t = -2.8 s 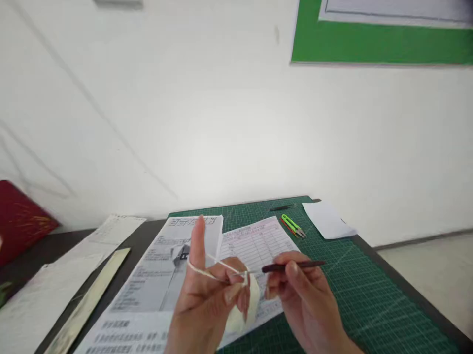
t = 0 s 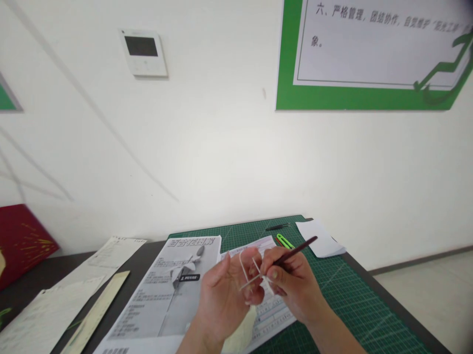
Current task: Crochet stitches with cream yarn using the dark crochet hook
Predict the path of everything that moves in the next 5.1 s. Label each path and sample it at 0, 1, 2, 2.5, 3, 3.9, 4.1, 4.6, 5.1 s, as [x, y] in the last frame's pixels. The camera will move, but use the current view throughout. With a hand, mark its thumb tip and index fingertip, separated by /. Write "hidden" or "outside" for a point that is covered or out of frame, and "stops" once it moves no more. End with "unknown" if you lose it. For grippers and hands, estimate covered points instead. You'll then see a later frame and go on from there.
dark-handled crochet hook: [282, 260] [290, 298] [277, 284] [268, 270] [274, 259] [270, 276] [266, 277] [272, 281] [280, 281]
cream yarn with crochet stitches: [260, 277] [248, 282] [242, 284] [241, 284] [240, 271] [242, 281] [241, 291] [242, 310] [244, 314]
left hand: [233, 250]/[258, 256] [254, 277]/[258, 246] [240, 287]/[240, 237] [243, 286]/[241, 236] [240, 273]/[221, 232] [236, 288]/[237, 234] [232, 298]/[239, 237] [233, 318]/[247, 248] [234, 321]/[250, 250]
right hand: [267, 270]/[265, 273] [256, 285]/[244, 281] [253, 287]/[246, 287] [259, 273]/[258, 272] [269, 263]/[267, 259] [266, 285]/[263, 276] [273, 274]/[263, 273] [286, 269]/[272, 285] [295, 272]/[281, 287]

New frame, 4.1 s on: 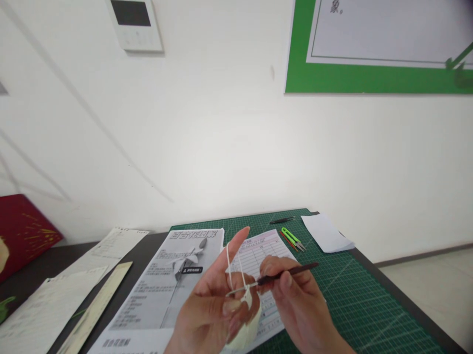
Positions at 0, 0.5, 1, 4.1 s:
dark-handled crochet hook: [275, 278] [283, 284] [293, 286] hidden
cream yarn with crochet stitches: [248, 295] [249, 318] [251, 323] [247, 295]
left hand: [237, 303]/[244, 232] [238, 327]/[254, 246] [239, 330]/[257, 248] [240, 300]/[227, 231]
right hand: [284, 275]/[271, 274] [300, 271]/[284, 289] [311, 276]/[294, 293] unknown

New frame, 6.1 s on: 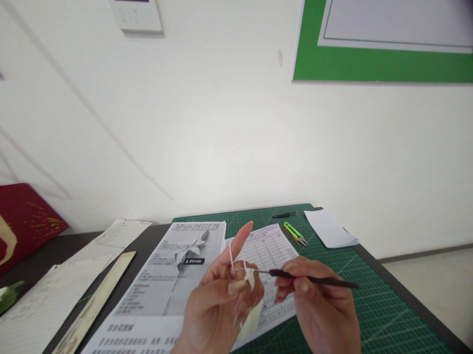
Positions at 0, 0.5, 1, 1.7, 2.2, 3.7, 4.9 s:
dark-handled crochet hook: [299, 277] [296, 269] [288, 259] [281, 289] [296, 274] [294, 258] [283, 273]
cream yarn with crochet stitches: [249, 276] [245, 280] [252, 281] [255, 266] [249, 276] [253, 281] [251, 295]
left hand: [244, 282]/[252, 227] [237, 288]/[250, 230] [250, 285]/[247, 232] [255, 268]/[250, 230] [242, 285]/[260, 235] [262, 282]/[258, 240] [241, 309]/[267, 250]
right hand: [298, 284]/[295, 274] [304, 272]/[298, 266] [295, 252]/[287, 251] [279, 301]/[272, 288] [298, 279]/[294, 274] [293, 256]/[286, 253] [296, 268]/[286, 271]

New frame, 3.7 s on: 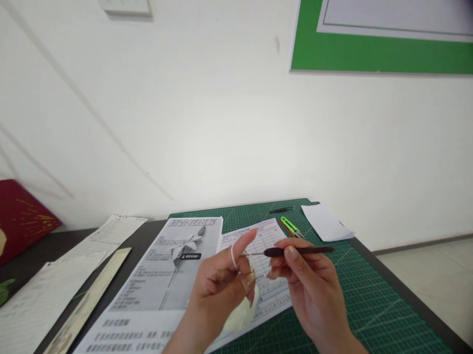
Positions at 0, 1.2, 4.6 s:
dark-handled crochet hook: [288, 252] [276, 267] hidden
cream yarn with crochet stitches: [246, 275] [243, 290] [245, 279]
left hand: [256, 276]/[253, 234] [232, 304]/[261, 244] [243, 288]/[240, 233]
right hand: [287, 250]/[280, 247] [290, 262]/[280, 265] unknown

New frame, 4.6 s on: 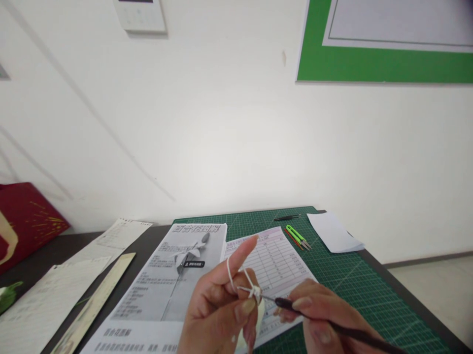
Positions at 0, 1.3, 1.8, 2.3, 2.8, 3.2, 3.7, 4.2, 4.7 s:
dark-handled crochet hook: hidden [302, 278] [292, 277] [284, 275] [277, 276] [282, 276] [280, 275] [286, 278] [292, 286]
cream yarn with crochet stitches: [255, 293] [268, 321] [265, 319] [265, 307] [262, 283] [265, 284] [263, 282] [267, 284] [270, 294]
left hand: [254, 303]/[249, 243] [256, 331]/[293, 280] [260, 329]/[290, 275] [262, 316]/[278, 259] [265, 296]/[260, 237] [271, 292]/[256, 229] [270, 291]/[255, 228] [273, 288]/[259, 231] [263, 290]/[256, 231]

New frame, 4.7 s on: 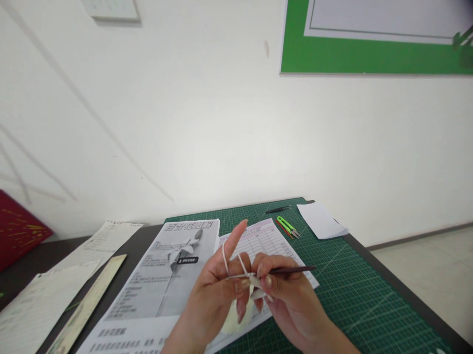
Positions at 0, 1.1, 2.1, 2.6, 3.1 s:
dark-handled crochet hook: [273, 272] [264, 260] [257, 265] [269, 272] [275, 275]
cream yarn with crochet stitches: [253, 282] [235, 271] [231, 285] [232, 296] [231, 298]
left hand: [248, 279]/[242, 225] [236, 274]/[230, 220] [222, 284]/[236, 223] [217, 298]/[238, 227] [216, 303]/[239, 230]
right hand: [262, 284]/[263, 278] [264, 259]/[262, 257] [265, 260]/[259, 256] [279, 263]/[272, 268] [287, 269]/[280, 270]

